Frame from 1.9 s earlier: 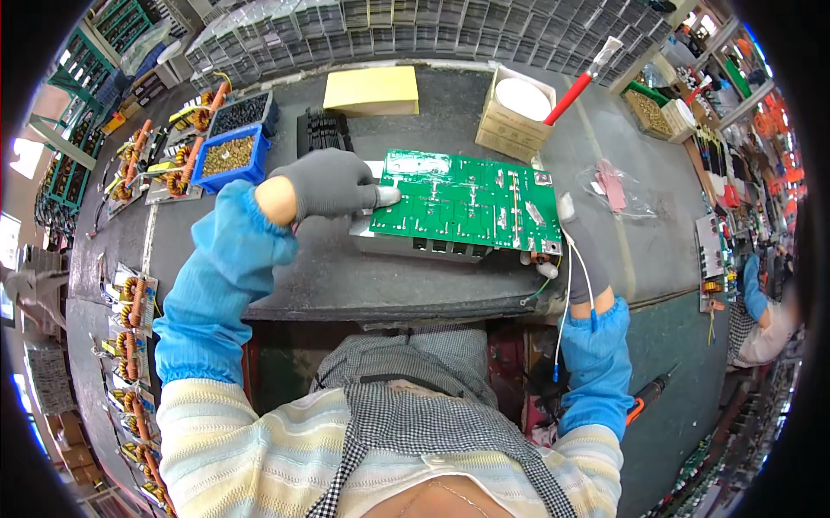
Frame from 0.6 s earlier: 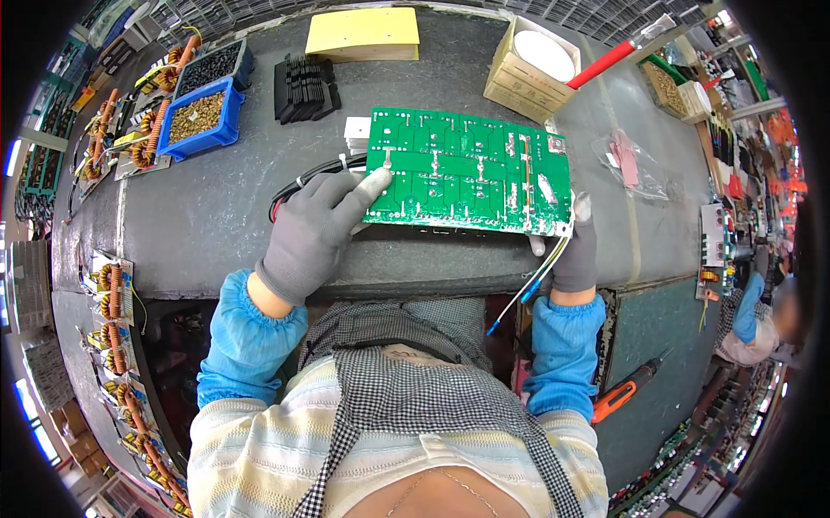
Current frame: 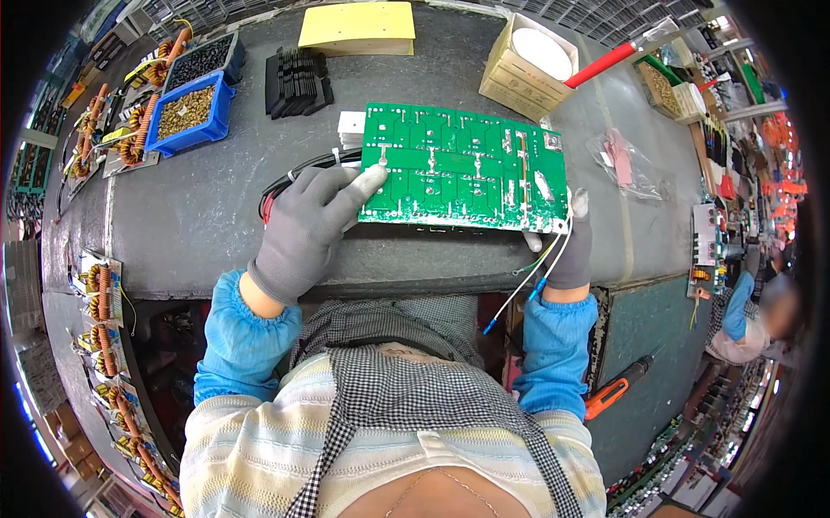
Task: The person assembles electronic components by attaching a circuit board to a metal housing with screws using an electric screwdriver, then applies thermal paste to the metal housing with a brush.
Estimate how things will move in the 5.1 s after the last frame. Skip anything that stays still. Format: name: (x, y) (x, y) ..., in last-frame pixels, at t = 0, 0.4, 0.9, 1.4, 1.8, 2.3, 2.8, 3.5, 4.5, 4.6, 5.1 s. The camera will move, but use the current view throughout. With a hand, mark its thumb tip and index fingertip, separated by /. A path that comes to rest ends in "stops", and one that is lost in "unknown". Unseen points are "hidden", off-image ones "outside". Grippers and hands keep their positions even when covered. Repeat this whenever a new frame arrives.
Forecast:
left hand: (343, 211)/(381, 168) (336, 214)/(377, 167) (339, 215)/(378, 169) (337, 212)/(378, 170) (347, 214)/(382, 170) (361, 222)/(384, 168) (225, 113)/(224, 78) (212, 98)/(214, 89) (181, 74)/(198, 56) (221, 69)/(251, 42) (420, 156)/(429, 154)
right hand: (589, 191)/(536, 176) (590, 191)/(535, 176) (592, 190)/(536, 175) (590, 190)/(536, 177) (601, 201)/(565, 174) (368, 281)/(382, 222) (376, 275)/(391, 218) (375, 270)/(390, 218) (372, 272)/(387, 220) (368, 271)/(385, 220) (357, 270)/(375, 221)

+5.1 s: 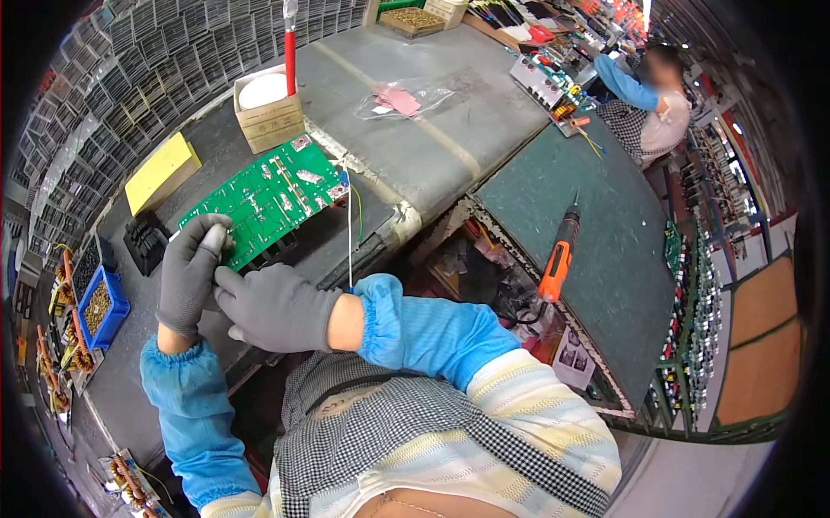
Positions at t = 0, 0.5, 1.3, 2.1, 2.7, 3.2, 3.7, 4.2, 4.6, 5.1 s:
orange and black electric screwdriver: (560, 256) (560, 256) (587, 203) (194, 168) (212, 158) (199, 154) (191, 155) (125, 189) (88, 234) (81, 218)
left hand: (218, 229)/(228, 223) (227, 243)/(230, 225) (246, 240)/(248, 221) (246, 245)/(248, 225) (245, 244)/(248, 223) (247, 247)/(249, 226) (248, 243)/(243, 213) (237, 233)/(239, 214) (233, 231)/(240, 214) (247, 243)/(242, 218)
right hand: (243, 332)/(229, 292) (578, 209)/(582, 191) (562, 198)/(567, 177) (356, 111)/(325, 55) (359, 108)/(337, 52) (333, 91)/(320, 60) (338, 88)/(312, 79) (268, 116)/(249, 120) (226, 151)/(227, 131) (179, 136)/(181, 136)

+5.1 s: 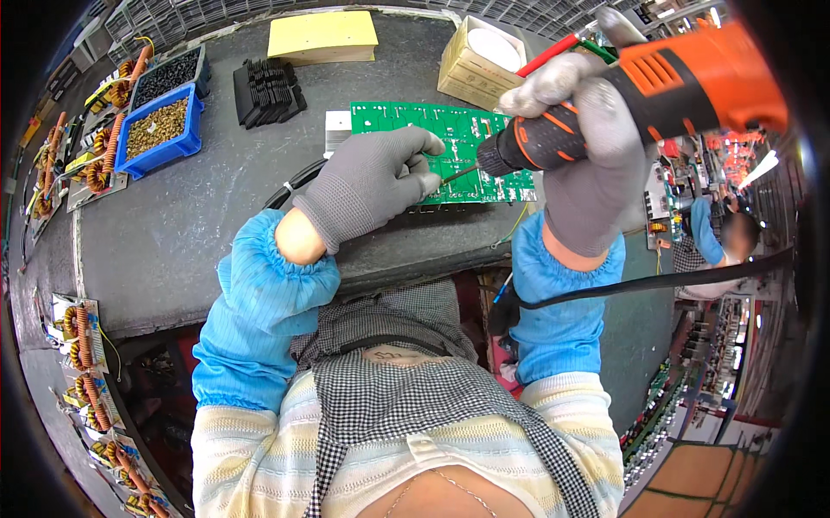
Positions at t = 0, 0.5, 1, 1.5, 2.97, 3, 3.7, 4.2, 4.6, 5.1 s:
orange and black electric screwdriver: (629, 104) (660, 168) (652, 174) (659, 192) (576, 48) (574, 44) (628, 122) (668, 173) (663, 177) (651, 164)
left hand: (429, 182)/(433, 153) (431, 197)/(438, 146) (428, 174)/(430, 157) (433, 184)/(428, 170) (391, 137)/(405, 112) (392, 137)/(407, 112) (389, 103)/(405, 111) (422, 156)/(426, 145) (431, 166)/(427, 153) (427, 172)/(423, 158)
right hand: (588, 94)/(560, 78) (693, 198)/(614, 116) (687, 197)/(631, 139) (688, 208)/(656, 141) (530, 50)/(469, 57) (531, 48)/(471, 56) (650, 126)/(571, 76) (696, 192)/(643, 121) (697, 195)/(647, 136) (681, 159)/(639, 129)

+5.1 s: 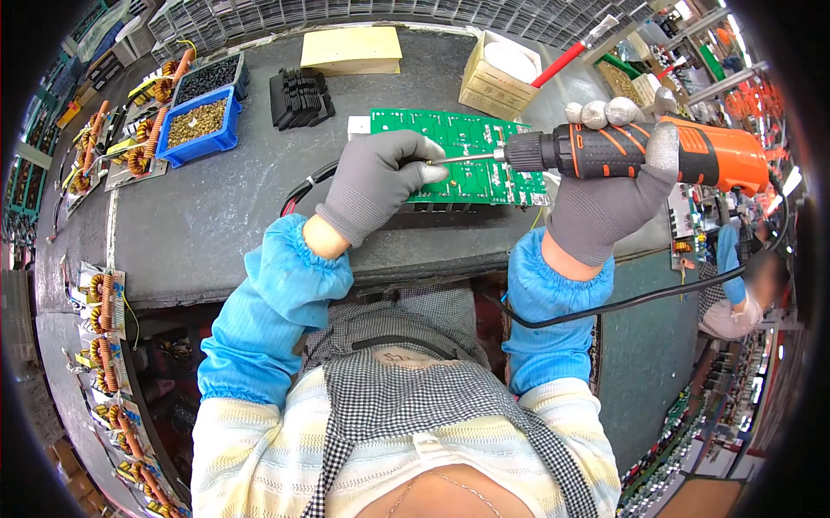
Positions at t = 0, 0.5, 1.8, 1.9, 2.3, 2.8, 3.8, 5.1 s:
orange and black electric screwdriver: (645, 153) (663, 175) (580, 200) (581, 202) (584, 199) (587, 203) (585, 205) (625, 87)
left hand: (438, 174)/(435, 161) (427, 156)/(424, 148) (401, 155)/(376, 116) (401, 156)/(377, 116) (415, 156)/(389, 118) (418, 156)/(393, 118) (415, 154)/(391, 116) (417, 151)/(398, 112)
right hand: (675, 145)/(630, 119) (696, 176)/(658, 136) (618, 199)/(589, 174) (619, 200)/(590, 175) (623, 198)/(594, 177) (623, 199)/(595, 177) (622, 201)/(593, 179) (585, 62)/(602, 41)

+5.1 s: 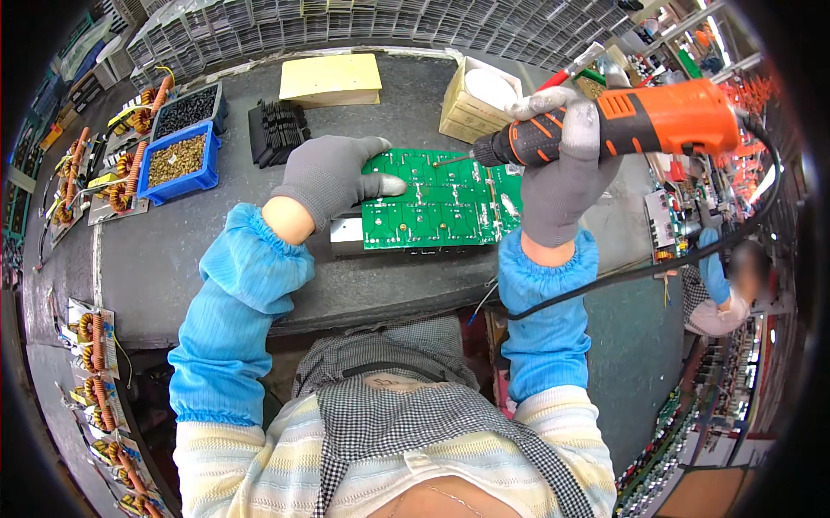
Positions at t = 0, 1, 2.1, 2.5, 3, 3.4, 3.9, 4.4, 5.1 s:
orange and black electric screwdriver: (610, 126) (621, 146) (623, 161) (578, 114) (490, 27) (494, 22) (635, 341) (604, 377) (609, 368)
left hand: (398, 189)/(378, 148) (433, 231)/(431, 140) (414, 200)/(403, 163) (260, 136)/(215, 96) (385, 258)/(348, 146) (383, 256)/(347, 147) (319, 239)/(304, 166) (295, 184)/(299, 164) (225, 248)/(216, 230)
right hand: (571, 104)/(588, 75) (659, 140)/(598, 105) (658, 153)/(601, 123) (571, 91)/(553, 73) (438, 22)/(451, 2) (449, 25)/outside (617, 328)/(633, 305) (624, 362)/(628, 345) (577, 325)/(570, 326)

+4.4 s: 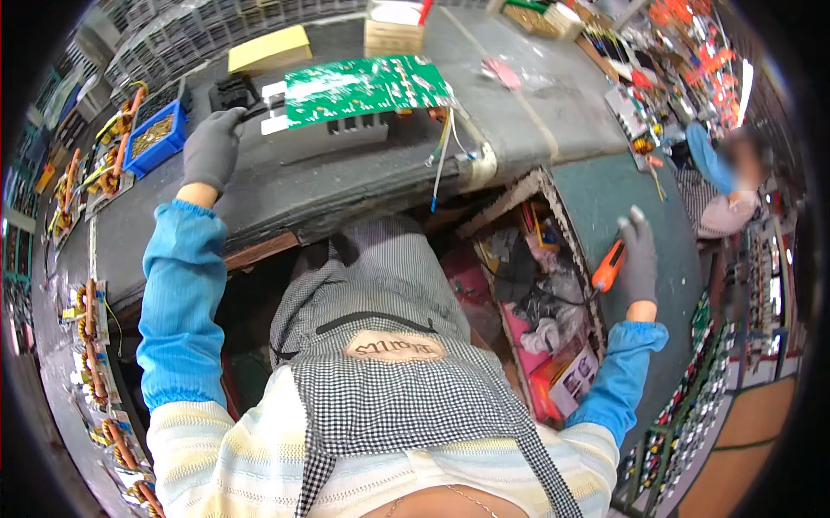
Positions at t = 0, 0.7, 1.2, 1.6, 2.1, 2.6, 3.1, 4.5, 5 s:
left hand: (241, 126)/(243, 111) (190, 193)/(182, 181) (198, 187)/(191, 187) (193, 209)/(183, 206) (199, 209)/(190, 206) (207, 174)/(204, 173) (189, 198)/(185, 191) (213, 239)/(211, 230) (241, 167)/(235, 151)
right hand: (627, 244)/(624, 222) (538, 179)/(533, 186) (476, 384)/(477, 381) (449, 423)/(450, 417) (455, 390)/(456, 384) (480, 309)/(477, 307) (369, 260)/(369, 257) (348, 269)/(340, 272) (412, 257)/(396, 251)

